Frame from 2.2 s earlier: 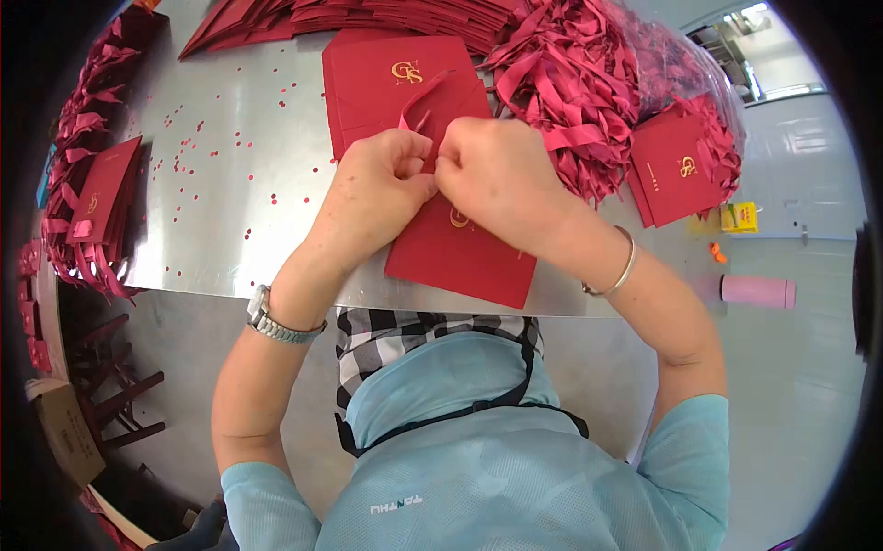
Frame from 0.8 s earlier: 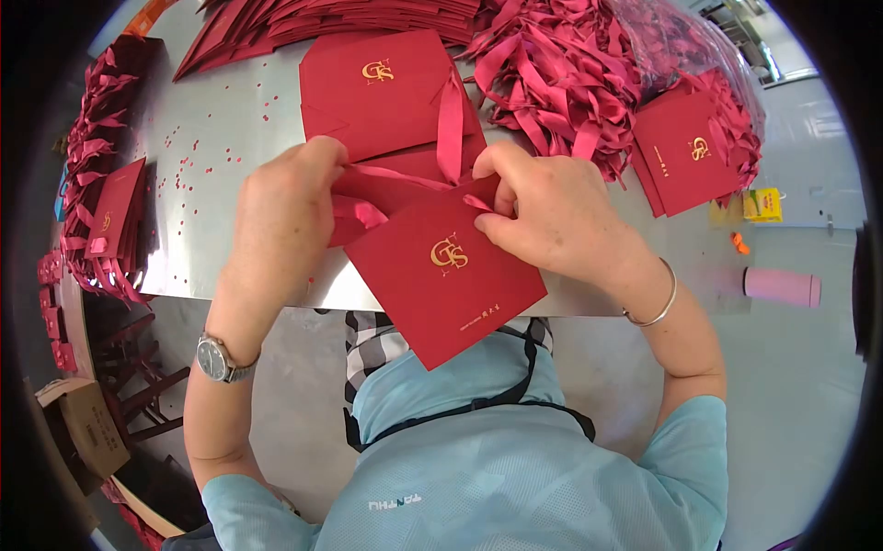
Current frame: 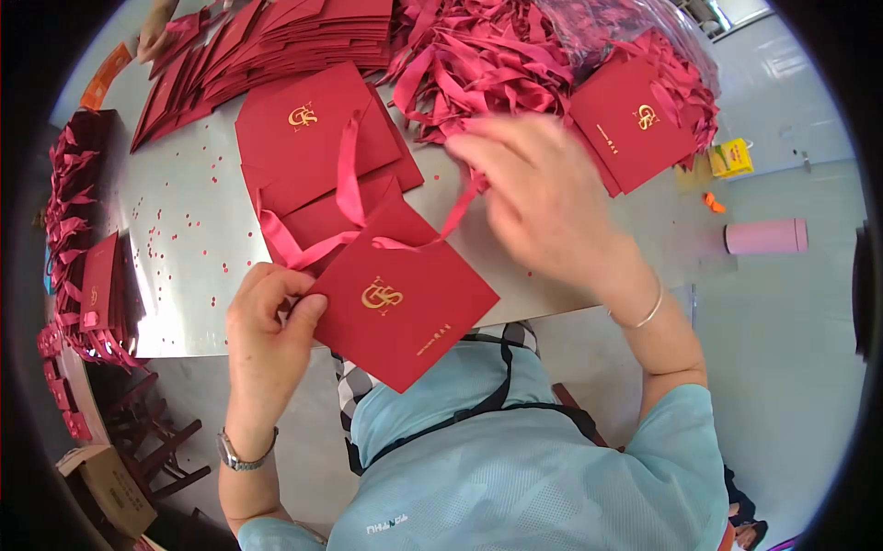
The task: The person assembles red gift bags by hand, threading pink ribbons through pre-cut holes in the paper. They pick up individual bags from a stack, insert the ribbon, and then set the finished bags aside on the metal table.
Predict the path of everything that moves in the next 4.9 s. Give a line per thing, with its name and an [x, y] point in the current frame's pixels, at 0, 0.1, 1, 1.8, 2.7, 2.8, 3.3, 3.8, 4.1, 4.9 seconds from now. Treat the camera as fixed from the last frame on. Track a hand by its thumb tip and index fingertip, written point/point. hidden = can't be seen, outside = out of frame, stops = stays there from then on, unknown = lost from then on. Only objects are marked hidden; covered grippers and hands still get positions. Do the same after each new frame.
red gift bag with gold logo: [397, 292] [382, 295] [372, 266] [376, 278] [354, 290] [352, 290] [347, 289] [338, 306] [352, 315] [353, 307]
pink satin ribbon: [439, 234] [433, 235] [370, 278] [357, 242] [337, 255] [337, 254] [325, 244] [320, 240] [336, 246] [376, 289]
left hand: [314, 299]/[307, 291] [299, 306]/[291, 301] [297, 265]/[293, 258] [315, 293]/[311, 281] [305, 298]/[303, 287] [304, 300]/[302, 289] [303, 303]/[293, 302] [295, 302]/[289, 293] [290, 299]/[300, 285] [255, 272]/[253, 267]
right hand: [494, 185]/[464, 145] [525, 149]/[507, 128] [528, 359]/[517, 301] [347, 299]/[352, 292] [333, 301]/[344, 304] [333, 297]/[342, 301] [324, 296]/[338, 301] [313, 303]/[306, 271] [332, 309]/[323, 284] [402, 316]/[388, 244]

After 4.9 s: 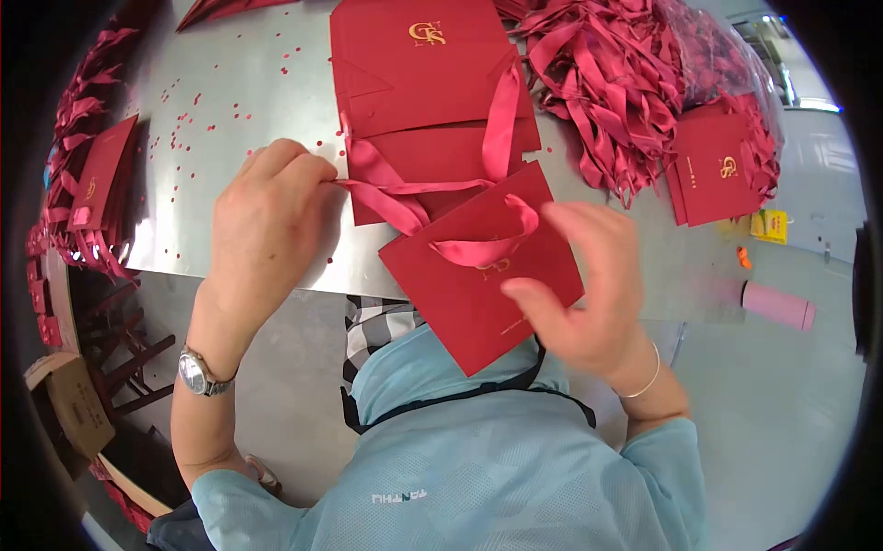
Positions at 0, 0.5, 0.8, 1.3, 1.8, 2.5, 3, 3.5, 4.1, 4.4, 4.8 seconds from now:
red gift bag with gold logo: [480, 269] [483, 264] [484, 263] [485, 266] [481, 266] [701, 174] stops
pink satin ribbon: [483, 249] [470, 225] [473, 224] [470, 232] [490, 242] [735, 171] stops
red gift bag with gold logo: [425, 58] [425, 58] [425, 58] [425, 58] [425, 58] [425, 58] [425, 58] [435, 55] [408, 119] [472, 201] [476, 208]
pink satin ribbon: hidden hidden hidden hidden hidden hidden hidden [666, 145] [698, 182] [630, 219] [702, 232]
left hand: [323, 189]/[325, 183] [304, 145]/[317, 95] [419, 187]/[435, 172] [392, 139]/[422, 93] [405, 293]/[386, 255] [403, 311]/[408, 283] [411, 252]/[431, 234] [407, 67]/[393, 23] [415, 200]/[369, 166] [473, 242]/[479, 204] [466, 169]/[474, 105]
right hand: [504, 287]/[540, 211] [513, 299]/[539, 226] [516, 300]/[541, 227] [517, 301]/[548, 216] [548, 283]/[612, 215] [715, 200]/[736, 202] [731, 233]/[753, 204] [646, 177]/[670, 166] [684, 198]/[692, 173] [637, 274]/[649, 261] [689, 336]/[720, 262]

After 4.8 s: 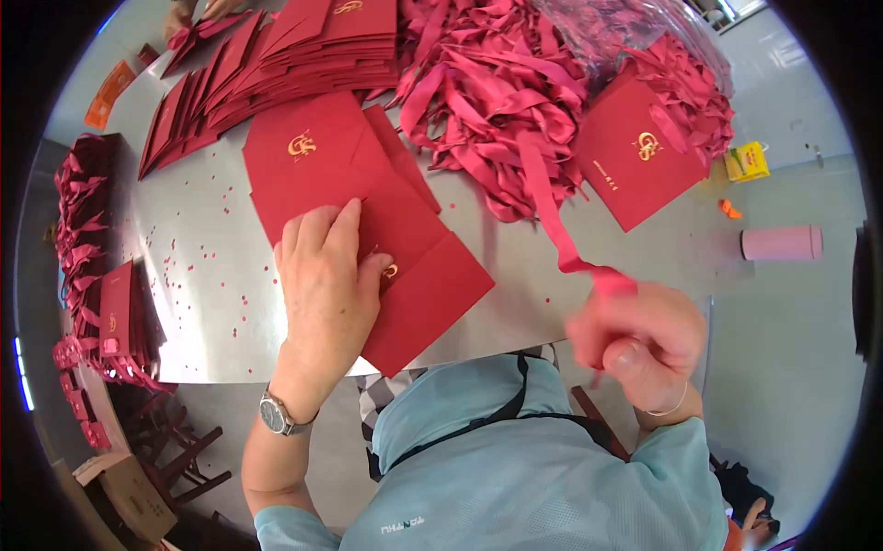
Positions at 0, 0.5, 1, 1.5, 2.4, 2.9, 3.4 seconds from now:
red gift bag with gold logo: [403, 282] [394, 291] [396, 293] [397, 289] [389, 294] stops
pink satin ribbon: [568, 255] [411, 202] [474, 181] [475, 176] [461, 187] stops
left hand: [373, 259]/[355, 205] [362, 251]/[347, 228] [363, 246]/[351, 221] [358, 249]/[352, 218] [353, 242]/[352, 219] [353, 251]/[355, 240] [349, 251]/[353, 237]
right hand: [593, 365]/[587, 286] [412, 219]/[397, 159] [417, 273]/[409, 271] [426, 245]/[421, 241] [390, 260]/[391, 257] [381, 248]/[392, 244] [374, 242]/[385, 238]

